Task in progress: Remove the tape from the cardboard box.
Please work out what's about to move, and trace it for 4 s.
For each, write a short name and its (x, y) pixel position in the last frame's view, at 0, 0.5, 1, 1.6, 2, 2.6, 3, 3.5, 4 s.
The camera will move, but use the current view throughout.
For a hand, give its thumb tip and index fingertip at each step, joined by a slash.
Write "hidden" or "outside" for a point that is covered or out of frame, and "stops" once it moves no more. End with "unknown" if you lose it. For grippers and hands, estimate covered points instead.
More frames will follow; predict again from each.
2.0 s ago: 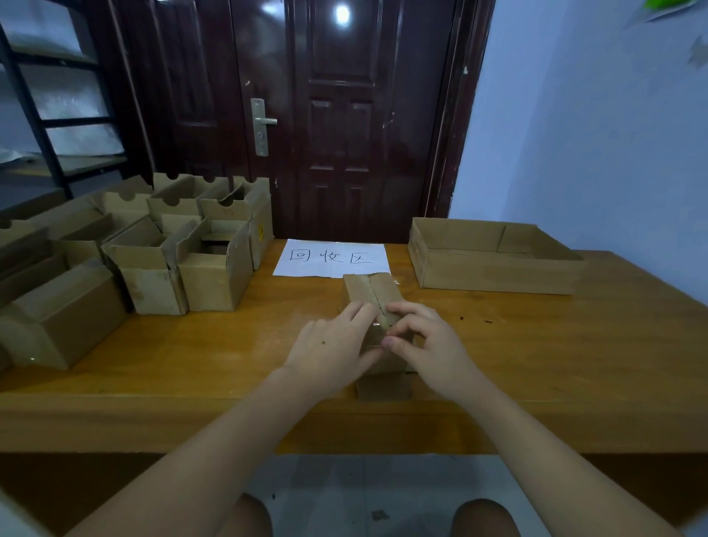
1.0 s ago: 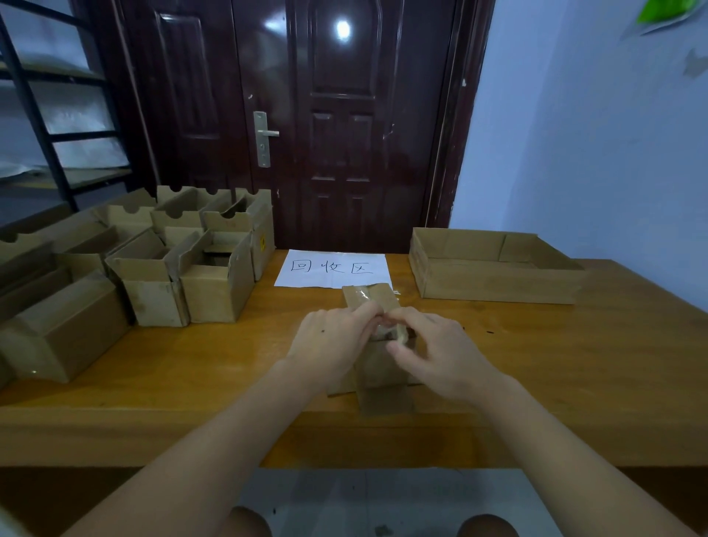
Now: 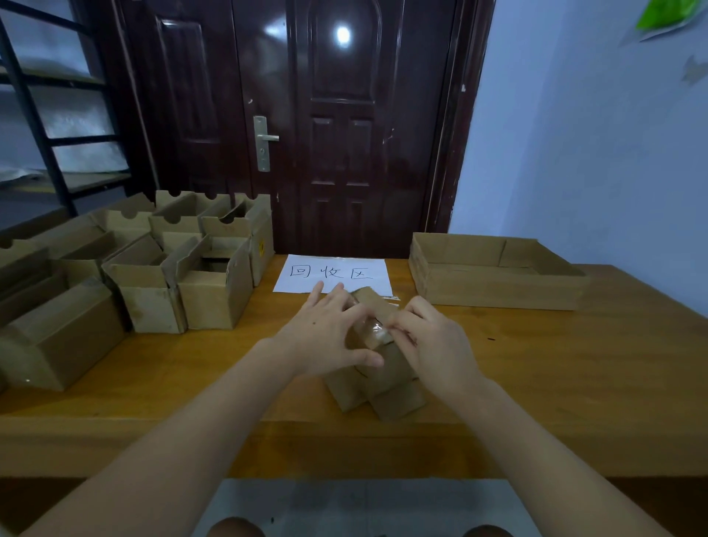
cardboard box marked 2-2: (374, 357) (370, 362) (374, 376) (377, 378) (379, 376) (385, 369) stops
strip of clear packing tape: (376, 329) (388, 330) (388, 329) (388, 333) (387, 329) (389, 322) (393, 322) (388, 326) (387, 326)
left hand: (386, 352)/(377, 314) (390, 344)/(377, 322) (400, 348)/(375, 330) (394, 323)/(374, 323) (394, 316)/(390, 302) (396, 312)/(390, 293) (390, 308)/(385, 316) (392, 319)/(385, 320) (394, 329)/(390, 322)
right hand: (391, 332)/(388, 327) (401, 331)/(398, 329) (401, 316)/(398, 320) (403, 312)/(391, 313) (401, 311)/(392, 309) (400, 310)/(389, 301) (390, 327)/(387, 304) (393, 315)/(383, 304) (394, 320)/(390, 322)

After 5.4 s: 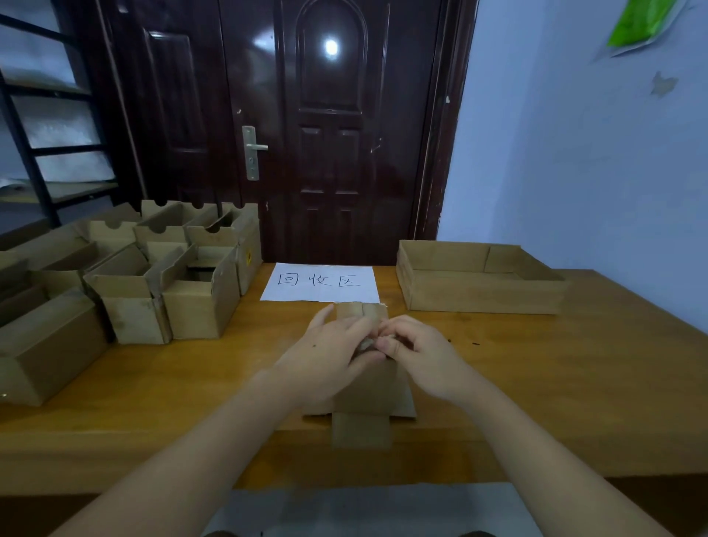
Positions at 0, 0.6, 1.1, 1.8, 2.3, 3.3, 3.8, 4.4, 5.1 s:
cardboard box marked 2-2: (363, 371) (362, 369) (362, 364) (363, 362) (363, 361) (361, 361) (362, 361) (359, 361) (357, 353)
strip of clear packing tape: (368, 341) (375, 355) (377, 358) (378, 363) (375, 366) (367, 374) (365, 378) (362, 381) (378, 292)
left hand: (384, 348)/(376, 345) (377, 359)/(378, 350) (381, 368)/(379, 359) (372, 370)/(379, 365) (376, 371)/(376, 366) (371, 390)/(366, 378) (368, 387)/(362, 378) (375, 400)/(365, 371) (374, 287)/(369, 283)
right hand: (377, 338)/(373, 344) (372, 373)/(371, 350) (386, 361)/(377, 351) (377, 382)/(378, 364) (377, 380)/(380, 377) (375, 378)/(370, 374) (376, 378)/(367, 375) (368, 379)/(358, 383) (377, 297)/(381, 280)

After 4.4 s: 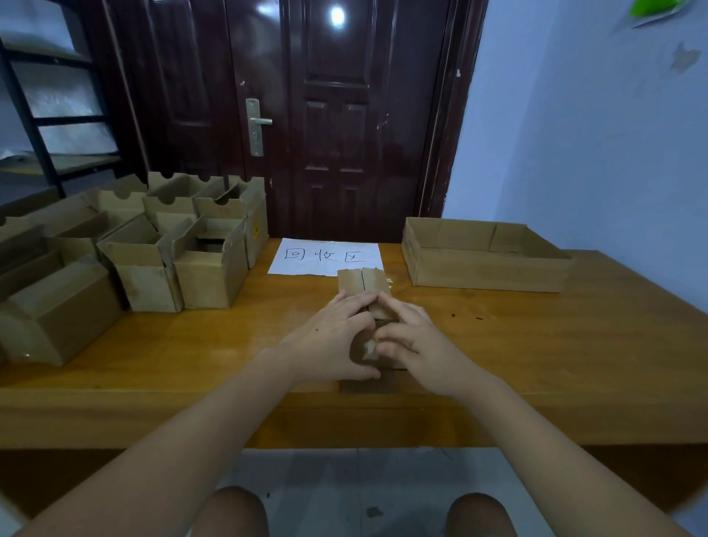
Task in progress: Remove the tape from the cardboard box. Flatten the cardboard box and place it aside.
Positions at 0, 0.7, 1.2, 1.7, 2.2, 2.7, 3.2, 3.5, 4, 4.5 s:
cardboard box marked 2-2: (367, 330) (367, 321) (365, 319) (365, 318) (365, 318) (364, 331) (364, 331) (376, 338) (380, 329) (382, 330)
strip of clear packing tape: (371, 348) (387, 264) (416, 236) hidden hidden hidden hidden hidden hidden hidden
left hand: (383, 366)/(374, 338) (384, 258)/(379, 254) (411, 241)/(405, 219) (401, 239)/(390, 217) (326, 244)/(317, 227) (314, 283)/(339, 252) (341, 313)/(337, 294) (359, 325)/(366, 293) (343, 328)/(328, 282) (344, 321)/(324, 262)
right hand: (377, 345)/(367, 349) (387, 267)/(391, 250) (427, 232)/(421, 228) (420, 240)/(416, 227) (351, 241)/(351, 226) (374, 300)/(356, 267) (381, 285)/(386, 273) (389, 297)/(379, 273) (419, 264)/(411, 263) (423, 341)/(429, 279)

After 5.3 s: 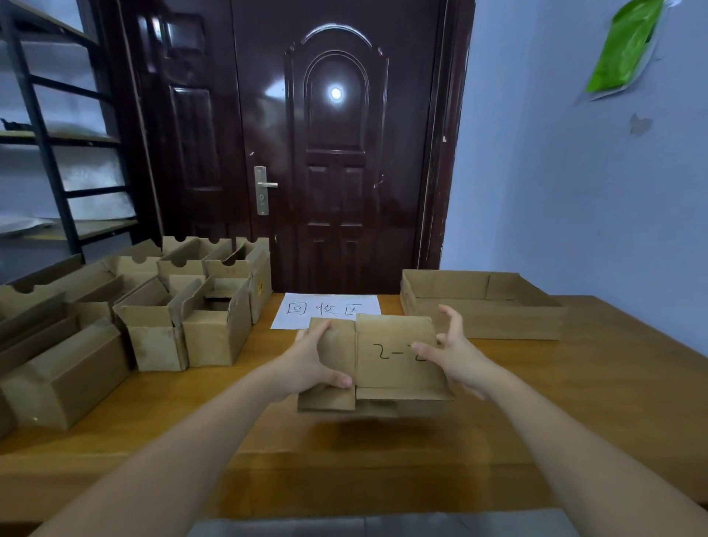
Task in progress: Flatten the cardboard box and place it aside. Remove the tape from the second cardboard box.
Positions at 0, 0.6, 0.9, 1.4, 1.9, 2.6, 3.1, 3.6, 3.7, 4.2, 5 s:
cardboard box marked 2-2: (374, 363) (387, 402) (420, 393) (488, 381) (479, 372) (492, 363) stops
small plain taped cardboard box: (63, 372) (63, 372) (63, 372) (63, 372) (63, 372) (63, 372) (63, 372) (77, 379) (75, 381) (125, 376) (347, 359)
left hand: (355, 383)/(334, 320) (361, 433)/(343, 356) (403, 421)/(373, 352) (480, 397)/(447, 357) (480, 382)/(447, 349) (368, 354)/(360, 322) (197, 332)/(192, 302) (49, 365)/(40, 351) (42, 366)/(35, 360) (62, 384)/(58, 385) (324, 361)/(330, 329)
right hand: (410, 347)/(435, 306) (431, 426)/(410, 355) (436, 396)/(445, 350) (504, 387)/(504, 361) (501, 395)/(501, 363) (387, 350)/(380, 319) (198, 333)/(195, 302) (68, 363)/(49, 330) (71, 365)/(47, 336) (110, 377)/(112, 370) (367, 360)/(362, 340)

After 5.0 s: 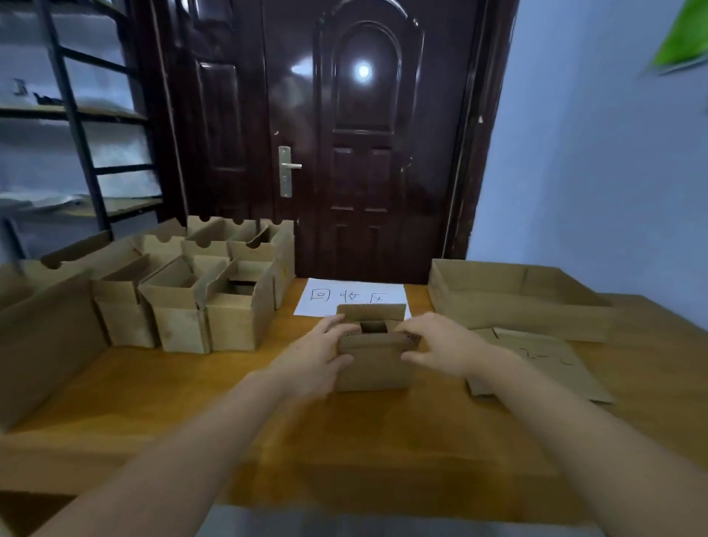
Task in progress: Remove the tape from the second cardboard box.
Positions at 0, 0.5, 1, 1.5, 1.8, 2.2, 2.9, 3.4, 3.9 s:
small plain taped cardboard box: (374, 352) (379, 347) (381, 316) (385, 355) (387, 354) (376, 345) (388, 365) stops
left hand: (353, 354)/(359, 320) (357, 365)/(343, 359) (357, 308)/(331, 344) (366, 332)/(336, 346) (378, 387)/(369, 323) (366, 388)/(361, 320) (377, 405)/(385, 342) (394, 391)/(385, 348) (400, 392)/(390, 352)
right hand: (399, 356)/(393, 334) (404, 391)/(410, 356) (415, 313)/(419, 316) (422, 315)/(411, 326) (423, 311)/(423, 320) (391, 388)/(416, 322) (422, 407)/(408, 356) (406, 389)/(392, 342) (406, 388)/(393, 342)

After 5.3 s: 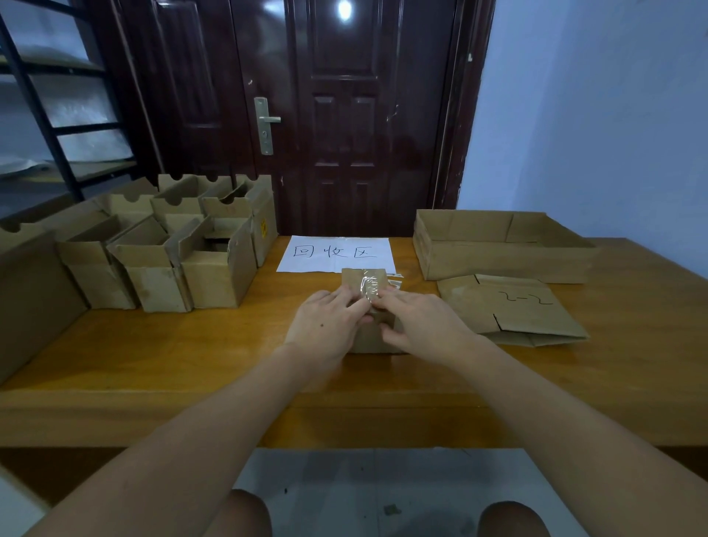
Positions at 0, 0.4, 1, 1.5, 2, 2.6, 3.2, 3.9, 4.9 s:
left hand: (367, 313)/(366, 304) (368, 314)/(366, 301) (363, 324)/(361, 309) (363, 315)/(362, 305) (371, 326)/(368, 291) (368, 332)/(367, 305) (377, 319)/(362, 309) (378, 322)/(367, 304) (363, 329)/(371, 322)
right hand: (377, 322)/(368, 293) (376, 326)/(374, 304) (379, 328)/(372, 301) (379, 330)/(371, 312) (379, 328)/(368, 285) (371, 322)/(372, 303) (384, 327)/(371, 300) (385, 329)/(373, 300) (376, 333)/(379, 315)

